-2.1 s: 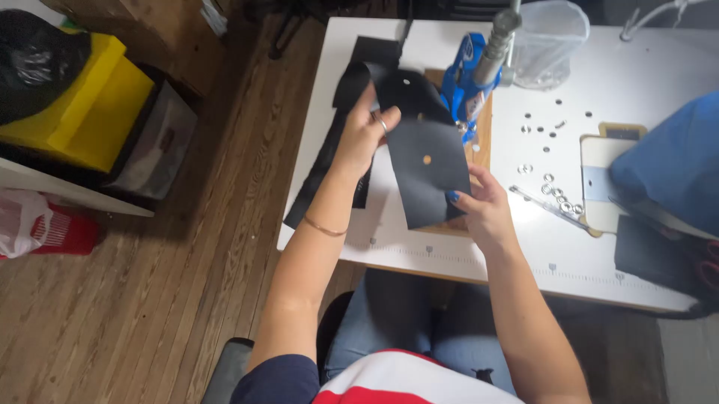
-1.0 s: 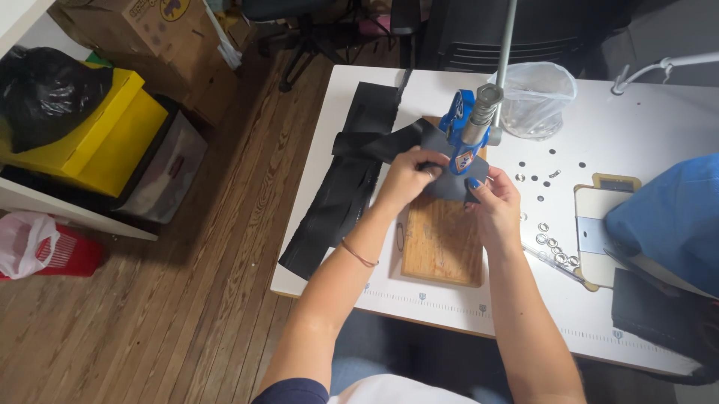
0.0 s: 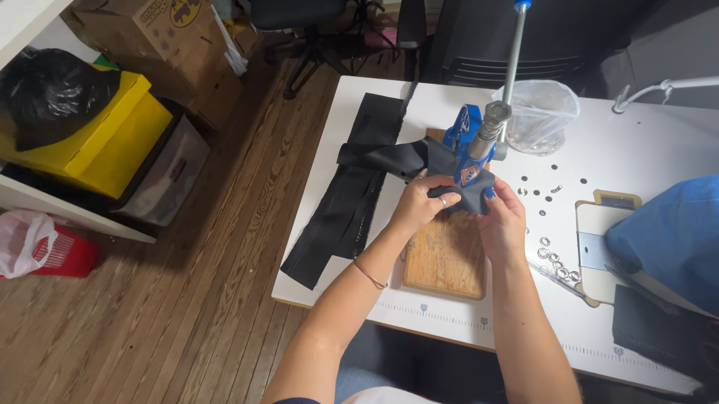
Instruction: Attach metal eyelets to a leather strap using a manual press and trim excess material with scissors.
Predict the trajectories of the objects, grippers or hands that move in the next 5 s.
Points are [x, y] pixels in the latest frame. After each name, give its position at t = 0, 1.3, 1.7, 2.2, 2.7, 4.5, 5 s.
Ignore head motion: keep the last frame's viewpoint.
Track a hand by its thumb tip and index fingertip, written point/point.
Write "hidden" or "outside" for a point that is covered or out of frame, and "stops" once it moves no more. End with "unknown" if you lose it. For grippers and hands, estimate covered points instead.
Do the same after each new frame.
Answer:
left hand: [457, 196]/[452, 184] [459, 193]/[459, 183] [457, 194]/[458, 184] [457, 192]/[459, 183] [460, 190]/[457, 183] [463, 192]/[464, 180] [465, 194]/[467, 184]
right hand: [485, 192]/[484, 176] [463, 189]/[469, 180] [474, 193]/[473, 183] [473, 192]/[471, 182] [473, 194]/[471, 179] outside [642, 97]/[601, 109]

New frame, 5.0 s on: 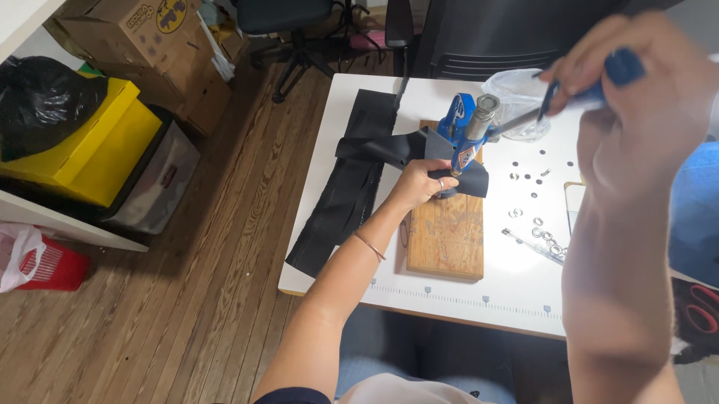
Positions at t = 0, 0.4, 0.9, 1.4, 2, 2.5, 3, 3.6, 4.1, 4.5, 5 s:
black leather strap with punched holes: [418, 147] [419, 148] [418, 148] [420, 147] [418, 144] [419, 148] [417, 147] [431, 165] [422, 184] [415, 199] [425, 238]
left hand: [457, 181]/[458, 172] [457, 182]/[458, 171] [457, 183]/[458, 173] [455, 182]/[458, 172] [460, 180]/[456, 164] [460, 179]/[459, 167] [458, 180]/[456, 165] [450, 218]/[449, 170] [442, 252]/[453, 200] [440, 250]/[440, 202] [371, 173]/[351, 141]
right hand: [613, 63]/[579, 81] [571, 203]/[539, 194] [594, 230]/[546, 233] [596, 248]/[546, 248] unknown

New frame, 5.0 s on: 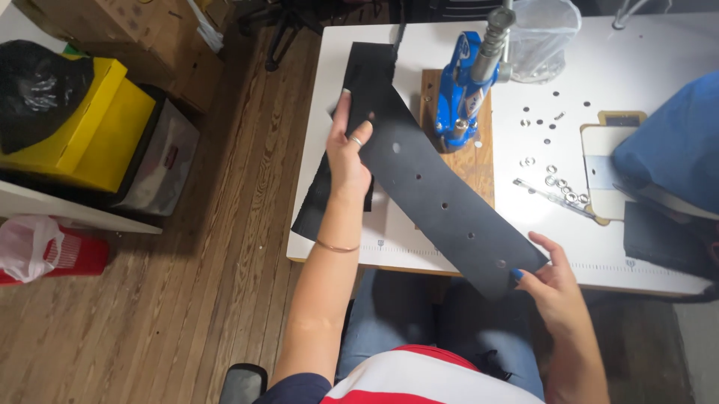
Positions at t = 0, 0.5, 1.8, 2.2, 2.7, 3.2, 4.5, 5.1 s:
black leather strap with punched holes: [431, 191] [469, 197] [473, 205] [476, 203] [500, 206] [514, 214] [509, 217] [470, 209]
left hand: [370, 126]/[347, 95] [348, 157]/[343, 124] [367, 179]/[352, 174] [361, 175]/[333, 178] [374, 217]/[351, 222] [384, 224]/[366, 230] [385, 223]/[369, 227] [347, 218]/[329, 224]
right hand: [518, 271]/[528, 234] [594, 240]/[615, 216] [593, 239]/[614, 211] [600, 236]/[625, 218] [629, 199]/[650, 187] [651, 210]/[659, 204] [633, 220]/[643, 204] [602, 213]/[616, 211]

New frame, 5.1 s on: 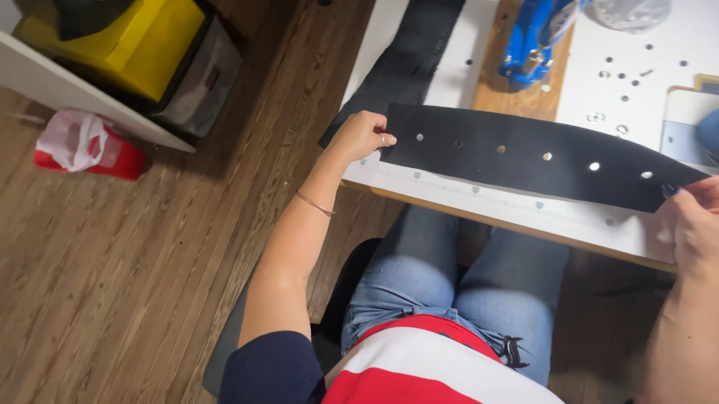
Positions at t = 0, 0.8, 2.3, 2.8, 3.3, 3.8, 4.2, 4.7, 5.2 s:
black leather strap with punched holes: [526, 155] [506, 154] [509, 154] [509, 153] [543, 151] [576, 171] stops
left hand: [393, 141]/[375, 142] [376, 142]/[358, 143] [377, 139]/[365, 143] [377, 134]/[365, 139] [399, 137]/[390, 140] [431, 151]/[420, 154] stops
right hand: [673, 187]/[691, 186] [646, 186]/[663, 186] [645, 188]/[653, 197] [644, 188]/[655, 192] [696, 193]/[714, 184] outside outside outside outside

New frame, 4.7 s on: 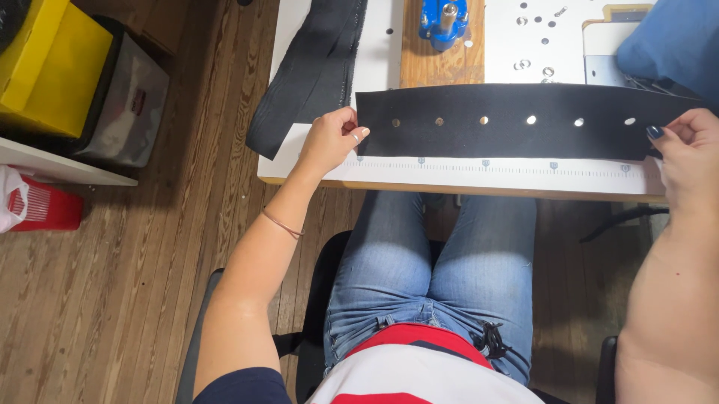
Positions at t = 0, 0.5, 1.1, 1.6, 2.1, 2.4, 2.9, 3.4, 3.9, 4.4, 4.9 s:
black leather strap with punched holes: [509, 120] [509, 120] [509, 122] [509, 123] [509, 127] [513, 120] [443, 145] [475, 117] [428, 89] [427, 92] [425, 96]
left hand: [364, 131]/[354, 136] [365, 130]/[355, 135] [366, 131]/[354, 136] [365, 130]/[356, 136] [366, 133]/[356, 137] [364, 125]/[353, 130] [371, 42]/[402, 38] [463, 159]/[456, 150] [296, 86]/[280, 92] [284, 71]/[281, 83] [281, 71]/[286, 75]
right hand: [651, 124]/[664, 127] [649, 128]/[666, 132] [649, 128]/[663, 132] [647, 128]/[660, 134] [647, 141]/[657, 138] [649, 134]/[661, 132] [617, 125]/[591, 100] [536, 39]/[542, 30] [549, 98]/[565, 73] [563, 102]/[563, 82] [562, 104]/[552, 84]

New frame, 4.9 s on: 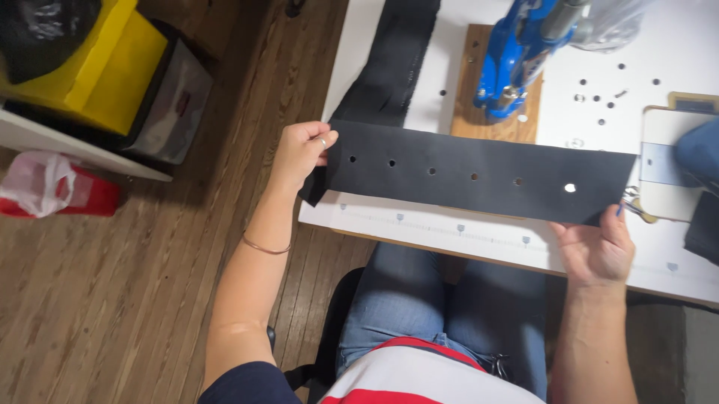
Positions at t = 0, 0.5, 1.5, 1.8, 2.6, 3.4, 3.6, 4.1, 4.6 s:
black leather strap with punched holes: [472, 175] [461, 180] [460, 180] [465, 179] [453, 179] [435, 168] [481, 178] [476, 166] [471, 167]
scissors with red and black handles: outside outside outside outside [652, 231] [678, 234] stops
left hand: [335, 135]/[338, 136] [586, 179]/[585, 168] [594, 162]/[581, 163] [604, 158]/[585, 164] [355, 174]/[346, 137] [387, 122]/[387, 113] [494, 156]/[497, 152] [474, 211]/[491, 186] [478, 201]/[485, 191]
right hand: [612, 203]/[602, 178] [616, 196]/[611, 178] outside outside [693, 264]/[686, 252] [456, 257]/[465, 212] [462, 249]/[468, 214] [484, 246]/[484, 223] [494, 244]/[487, 228]

